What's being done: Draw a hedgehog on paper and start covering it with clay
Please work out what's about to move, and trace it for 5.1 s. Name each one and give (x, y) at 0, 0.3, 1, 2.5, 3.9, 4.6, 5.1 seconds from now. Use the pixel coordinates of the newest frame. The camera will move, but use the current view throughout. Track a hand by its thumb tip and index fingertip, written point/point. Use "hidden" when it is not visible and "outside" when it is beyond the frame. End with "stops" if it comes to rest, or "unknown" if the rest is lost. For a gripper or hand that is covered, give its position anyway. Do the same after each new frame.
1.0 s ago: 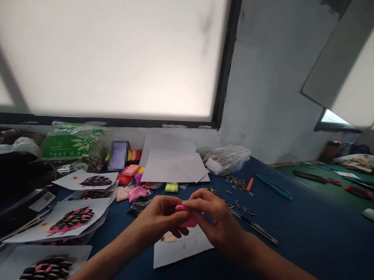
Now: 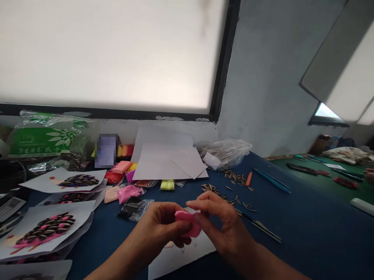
pink clay piece: (188, 223) (189, 231) (188, 222) (187, 224) (186, 230) (184, 220) (180, 215)
left hand: (201, 223)/(193, 227) (203, 220)/(197, 237) (197, 211)/(193, 221) (202, 217)/(192, 230) (201, 212)/(195, 234) (189, 200)/(186, 216) (192, 208)/(184, 204)
right hand: (193, 215)/(182, 211) (191, 222)/(176, 220) (191, 212)/(188, 217) (193, 212)/(192, 221) (197, 217)/(181, 208) (190, 218)/(175, 204) (191, 218)/(181, 201)

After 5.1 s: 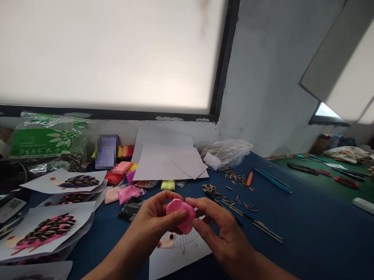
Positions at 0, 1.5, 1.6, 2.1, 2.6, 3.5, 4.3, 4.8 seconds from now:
pink clay piece: (181, 215) (185, 222) (183, 219) (185, 224) (192, 218) (203, 217) (202, 217) (202, 227)
left hand: (194, 209)/(185, 205) (197, 209)/(191, 219) (197, 209)/(192, 213) (193, 207)/(191, 223) (198, 209)/(200, 209) (200, 223)/(208, 222) (205, 229)/(206, 210) (204, 224)/(205, 235)
right hand: (192, 219)/(183, 201) (192, 218)/(183, 209) (191, 217)/(185, 212) (193, 212)/(188, 209) (192, 209)/(188, 208) (194, 207)/(198, 215) (196, 204)/(199, 213) (194, 208)/(199, 222)

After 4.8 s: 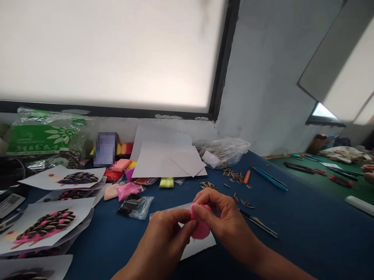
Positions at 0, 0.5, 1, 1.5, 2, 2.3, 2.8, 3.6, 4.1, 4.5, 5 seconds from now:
pink clay piece: (200, 222) (197, 224) (198, 223) (192, 215) (190, 221) (189, 220) (189, 215) (191, 214) (191, 216) (187, 214) (186, 217)
left hand: (201, 219)/(202, 230) (203, 213)/(200, 228) (206, 217)/(205, 230) (199, 205)/(195, 215) (199, 203)/(199, 218) (194, 201)/(193, 219) (195, 206)/(191, 206) (201, 213)/(195, 208) (195, 203)/(194, 209) (187, 200)/(188, 213) (189, 201)/(189, 216)
right hand: (192, 204)/(196, 216) (193, 203)/(196, 216) (192, 204)/(193, 217) (194, 202)/(183, 196) (192, 208)/(181, 209) (191, 210)/(179, 207) (191, 206)/(187, 208) (194, 201)/(193, 217) (191, 203)/(189, 220) (191, 200)/(185, 204) (190, 205)/(178, 207)

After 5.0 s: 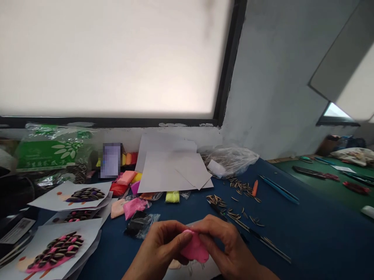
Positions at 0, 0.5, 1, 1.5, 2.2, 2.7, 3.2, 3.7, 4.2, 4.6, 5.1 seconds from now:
pink clay piece: (193, 247) (192, 234) (192, 241) (191, 236) (192, 239) (192, 234) (189, 232) (188, 236) (187, 238) (188, 238) (185, 232)
left hand: (196, 232)/(196, 242) (191, 229)/(192, 220) (200, 239)/(196, 237) (203, 241)/(194, 225) (199, 231)/(193, 237) (198, 230)/(193, 233) (200, 232)/(189, 237) (199, 231)/(198, 241) (195, 223)/(196, 241) (198, 223)/(196, 240) (192, 218)/(195, 229)
right hand: (198, 233)/(185, 234) (197, 228)/(194, 238) (195, 230)/(192, 243) (190, 220)/(193, 236) (196, 230)/(184, 228) (197, 222)/(193, 225) (196, 221)/(195, 232) (198, 226)/(187, 226) (195, 230)/(189, 225) (196, 229)/(191, 233) (195, 227)/(191, 226)

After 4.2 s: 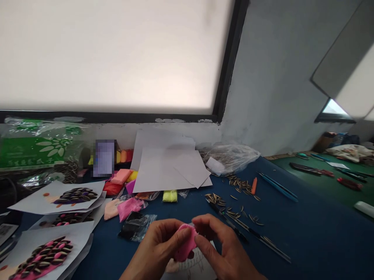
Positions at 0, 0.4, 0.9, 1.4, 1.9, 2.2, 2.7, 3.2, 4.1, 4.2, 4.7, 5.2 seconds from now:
pink clay piece: (185, 242) (187, 242) (183, 236) (189, 234) (195, 235) (198, 234) (201, 240) (201, 244) (204, 237) (203, 236) (203, 237) (203, 240)
left hand: (195, 226)/(195, 245) (198, 227)/(195, 244) (191, 221)/(194, 231) (199, 241)/(192, 241) (203, 240)/(189, 247) (204, 243)/(193, 245) (199, 235)/(192, 246) (202, 244)/(194, 251) (203, 240)/(203, 244) (203, 238)/(202, 246) (203, 236)/(202, 250) (204, 239)/(202, 244)
right hand: (194, 234)/(188, 227) (195, 233)/(189, 236) (195, 230)/(190, 229) (194, 228)/(194, 231) (195, 230)/(190, 241) (194, 229)/(195, 242) (195, 226)/(197, 240) (197, 226)/(198, 240) (196, 226)/(201, 241) (196, 229)/(199, 239) (197, 225)/(196, 241) (197, 224)/(197, 242)

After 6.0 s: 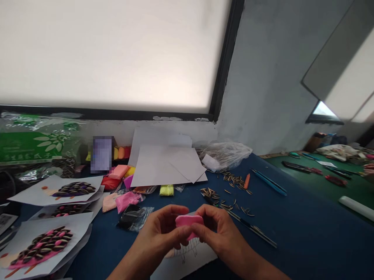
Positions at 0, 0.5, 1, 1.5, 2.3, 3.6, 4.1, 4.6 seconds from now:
pink clay piece: (189, 225) (190, 233) (190, 232) (187, 225) (189, 240) (189, 217) (192, 221) (195, 226)
left hand: (194, 223)/(190, 220) (200, 240)/(189, 242) (202, 241)/(189, 242) (199, 227)/(189, 236) (204, 241)/(192, 243) (194, 232)/(186, 218) (198, 234)/(186, 237) (201, 243)/(189, 241)
right hand: (186, 223)/(190, 231) (189, 219)/(193, 234) (192, 216)/(194, 235) (190, 222)/(192, 233) (192, 219)/(193, 233) (189, 224)/(192, 229) (189, 226)/(194, 225) (186, 232)/(188, 233)

